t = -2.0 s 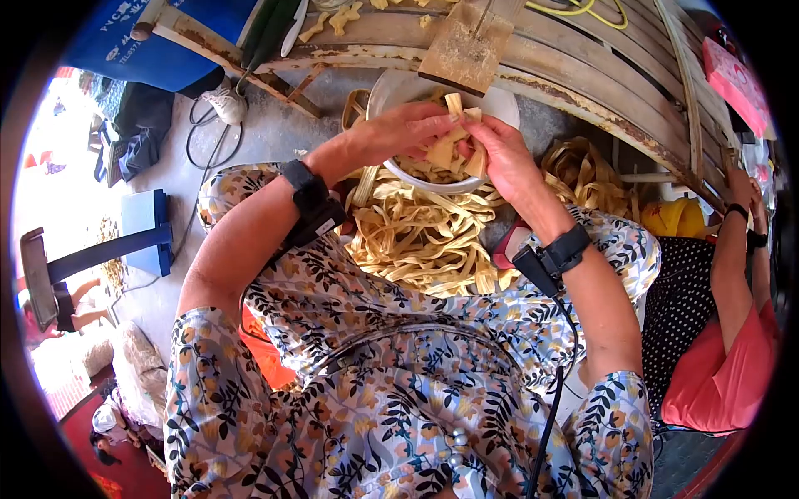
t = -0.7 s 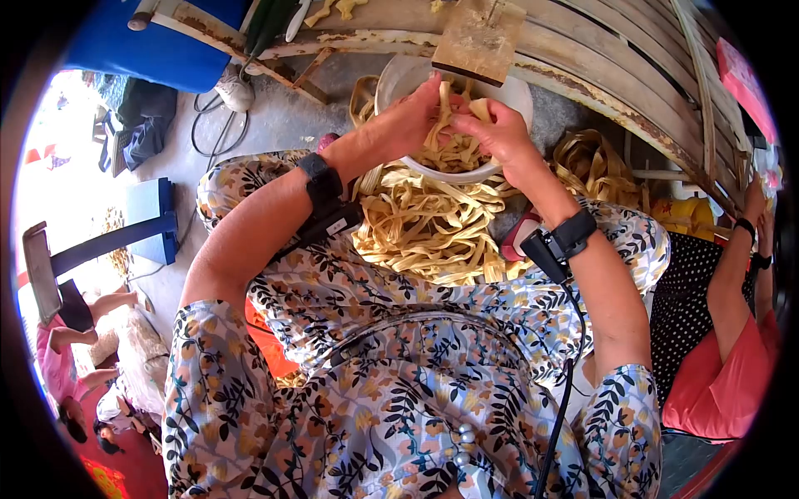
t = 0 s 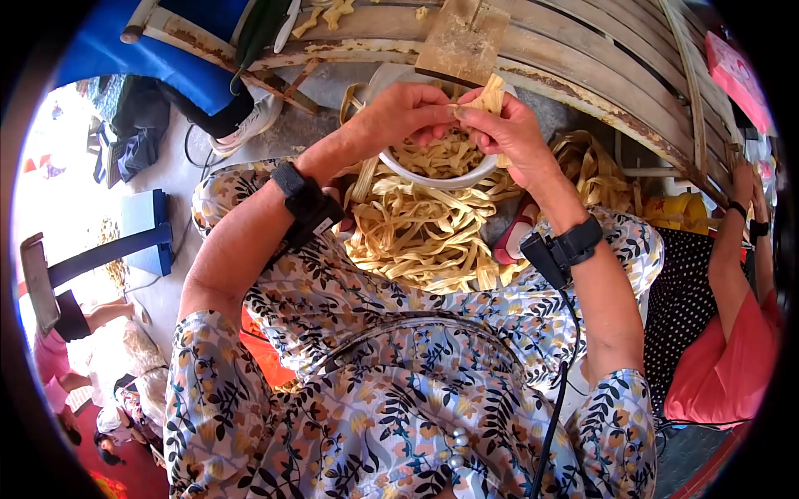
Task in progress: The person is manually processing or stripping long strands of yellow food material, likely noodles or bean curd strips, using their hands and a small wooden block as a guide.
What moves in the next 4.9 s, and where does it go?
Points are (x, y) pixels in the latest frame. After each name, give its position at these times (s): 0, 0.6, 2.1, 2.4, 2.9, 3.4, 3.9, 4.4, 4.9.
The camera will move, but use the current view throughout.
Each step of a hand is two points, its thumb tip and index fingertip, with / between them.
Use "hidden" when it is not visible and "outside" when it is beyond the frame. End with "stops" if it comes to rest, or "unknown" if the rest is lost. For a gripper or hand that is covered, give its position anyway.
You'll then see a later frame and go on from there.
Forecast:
short knotted yellow bean curd strip: (484, 102) (495, 90) (519, 1) (523, 0) (516, 2) (528, 44) hidden hidden hidden
left hand: (450, 113)/(452, 126) (450, 99)/(451, 117) outside outside outside outside outside outside (409, 22)/(413, 27)
right hand: (463, 112)/(464, 105) (480, 107)/(475, 91) outside outside (506, 2)/(506, 0) (529, 36)/(520, 41) (502, 106)/(504, 99) (479, 159)/(478, 163) (438, 210)/(436, 200)

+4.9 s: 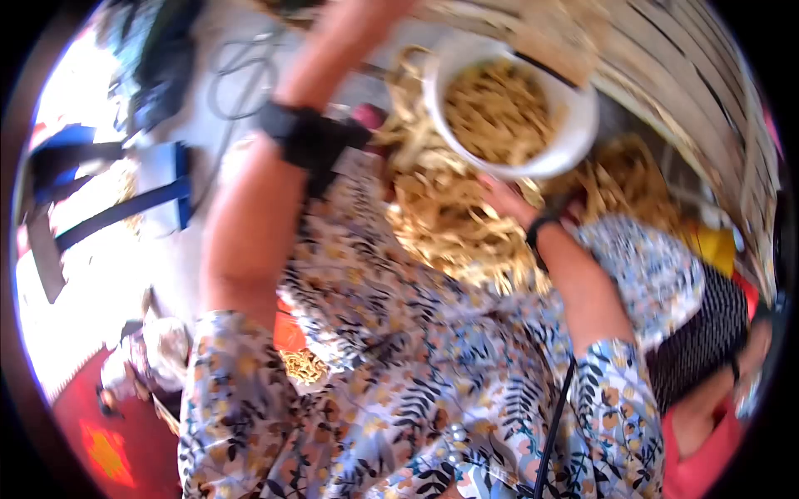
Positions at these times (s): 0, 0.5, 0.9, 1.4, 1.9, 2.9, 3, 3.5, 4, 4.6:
long yellow bean curd strip: hidden hidden (576, 76) (517, 60) (546, 118) (589, 138) (575, 107) (561, 81) (563, 82) (577, 90)
left hand: outside outside (553, 78)/(542, 122) (501, 52)/(517, 69) (498, 78)/(510, 79) (560, 95)/(540, 107) (556, 94)/(548, 107) (553, 84)/(559, 86) (583, 98)/(549, 84) (562, 91)/(563, 115)
right hand: (483, 193)/(482, 182) (460, 214)/(452, 209) (621, 93)/(590, 25) (637, 134)/(636, 91) (587, 197)/(548, 192) (641, 175)/(578, 158) (604, 121)/(581, 106) (570, 99)/(581, 87) (560, 98)/(564, 98) (623, 80)/(611, 67)

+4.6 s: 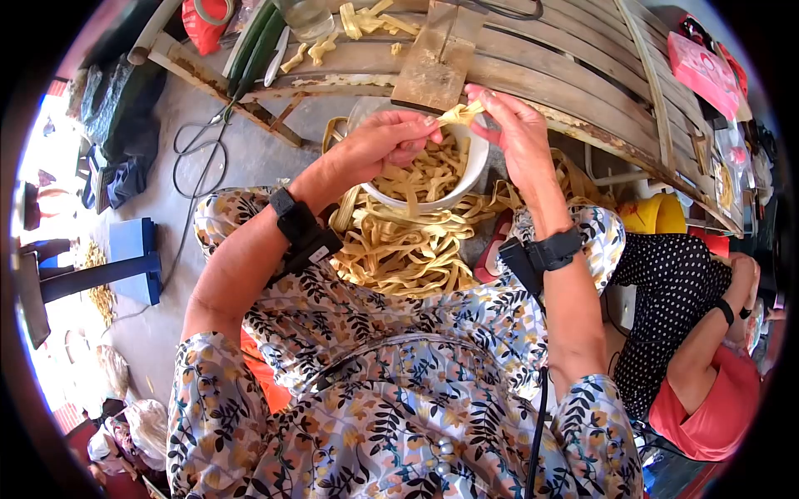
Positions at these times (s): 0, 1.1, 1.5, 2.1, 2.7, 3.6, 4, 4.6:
long yellow bean curd strip: (447, 119) (429, 120) (420, 91) (437, 25) (358, 79) (444, 97) (456, 126) (439, 84)
left hand: (433, 123)/(440, 141) (415, 120)/(412, 144) (409, 92)/(407, 110) (426, 23)/(426, 30) (406, 35)/(405, 37) (438, 99)/(446, 105) (448, 127)/(453, 116) (448, 78)/(455, 103)
right hand: (482, 97)/(475, 91) (471, 95)/(458, 98) (453, 79)/(448, 77) (477, 27)/(475, 26) (482, 46)/(481, 47) (486, 91)/(476, 78) (466, 118)/(458, 130) (468, 66)/(432, 61)

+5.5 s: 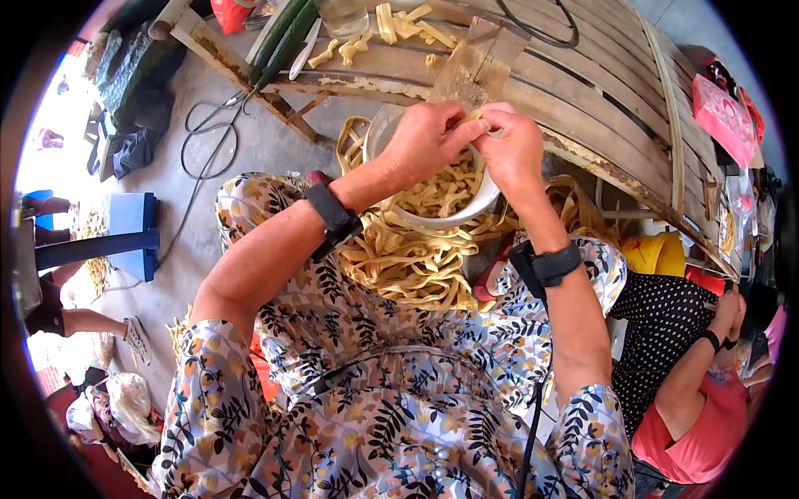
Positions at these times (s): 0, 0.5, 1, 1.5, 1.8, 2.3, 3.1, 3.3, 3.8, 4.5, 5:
long yellow bean curd strip: (472, 119) (460, 122) (486, 129) (489, 117) (435, 166) (427, 172) (468, 108) (478, 50) (482, 45) (413, 106) (456, 136)
left hand: (475, 126)/(461, 127) (472, 105)/(477, 114) (475, 133)/(481, 146) (492, 132)/(485, 142) (486, 121)/(490, 138) (487, 129)/(493, 138) (461, 119)/(463, 121) (470, 55)/(469, 52) (478, 44)/(471, 45) (449, 56)/(463, 75) (467, 129)/(470, 132)
right hand: (469, 129)/(474, 124) (500, 106)/(500, 99) (508, 108)/(505, 105) (506, 101)/(500, 100) (506, 98)/(500, 97) (508, 99)/(503, 96) (518, 95)/(515, 91) (529, 58)/(526, 56) (525, 53)/(524, 55) (509, 96)/(502, 96) (516, 113)/(510, 105)

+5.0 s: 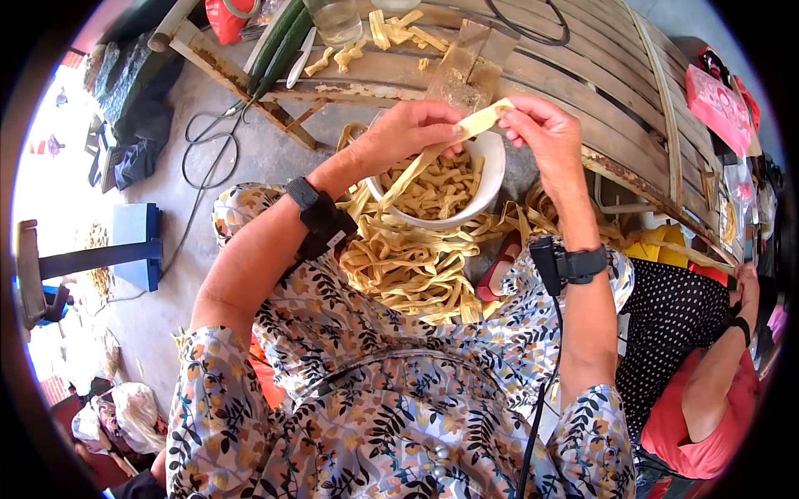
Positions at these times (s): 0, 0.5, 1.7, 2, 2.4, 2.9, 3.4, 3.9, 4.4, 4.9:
long yellow bean curd strip: (449, 137) (481, 171) (479, 137) (471, 141) (474, 136) (482, 133) (480, 134) (462, 139) (459, 108) (470, 45)
left hand: (460, 130)/(464, 133) (474, 174)/(468, 168) (464, 131)/(476, 139) (470, 131)/(466, 135) (469, 120)/(466, 129) (472, 134)/(479, 153) (472, 138)/(474, 157) (450, 134)/(461, 154) (446, 110)/(446, 123) (460, 43)/(460, 48)
right hand: (508, 111)/(502, 104) (490, 167)/(490, 175) (482, 131)/(487, 111) (467, 144)/(468, 142) (500, 119)/(497, 114) (527, 107)/(520, 103) (512, 111)/(502, 109) (486, 133)/(481, 126) (518, 99)/(502, 105) (523, 53)/(512, 57)

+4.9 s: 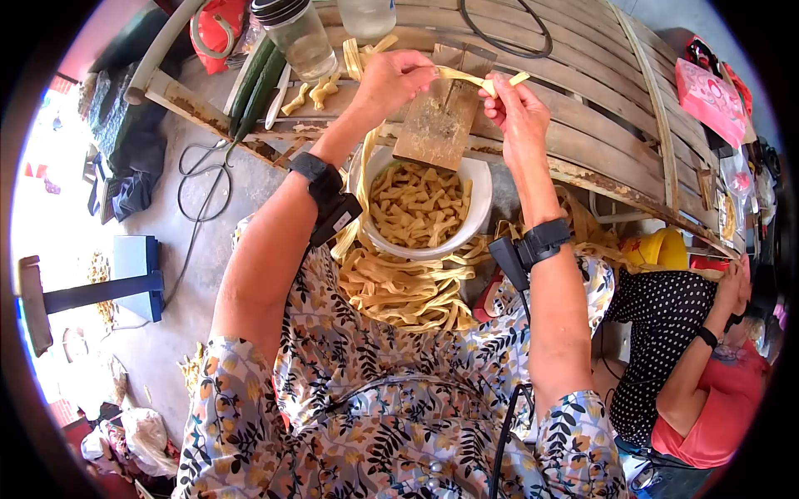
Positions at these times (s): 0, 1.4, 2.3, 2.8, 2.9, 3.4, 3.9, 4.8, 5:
long yellow bean curd strip: (444, 74) (462, 170) (440, 196) (455, 172) (459, 162) (464, 166) (451, 172) (401, 219) (397, 221)
left hand: (434, 72)/(436, 77) (440, 174)/(451, 159) (448, 187)/(466, 217) (445, 159)/(451, 168) (454, 169)/(449, 176) (450, 169)/(459, 186) (438, 175)/(441, 197) (465, 166)/(471, 178) (463, 166)/(469, 177)
right hand: (499, 78)/(489, 81) (481, 149)/(479, 152) (438, 193)/(433, 169) (450, 177)/(451, 174) (455, 175)/(453, 172) (504, 138)/(498, 133) (473, 162)/(469, 157) (473, 140)/(462, 150) (471, 142)/(459, 152)

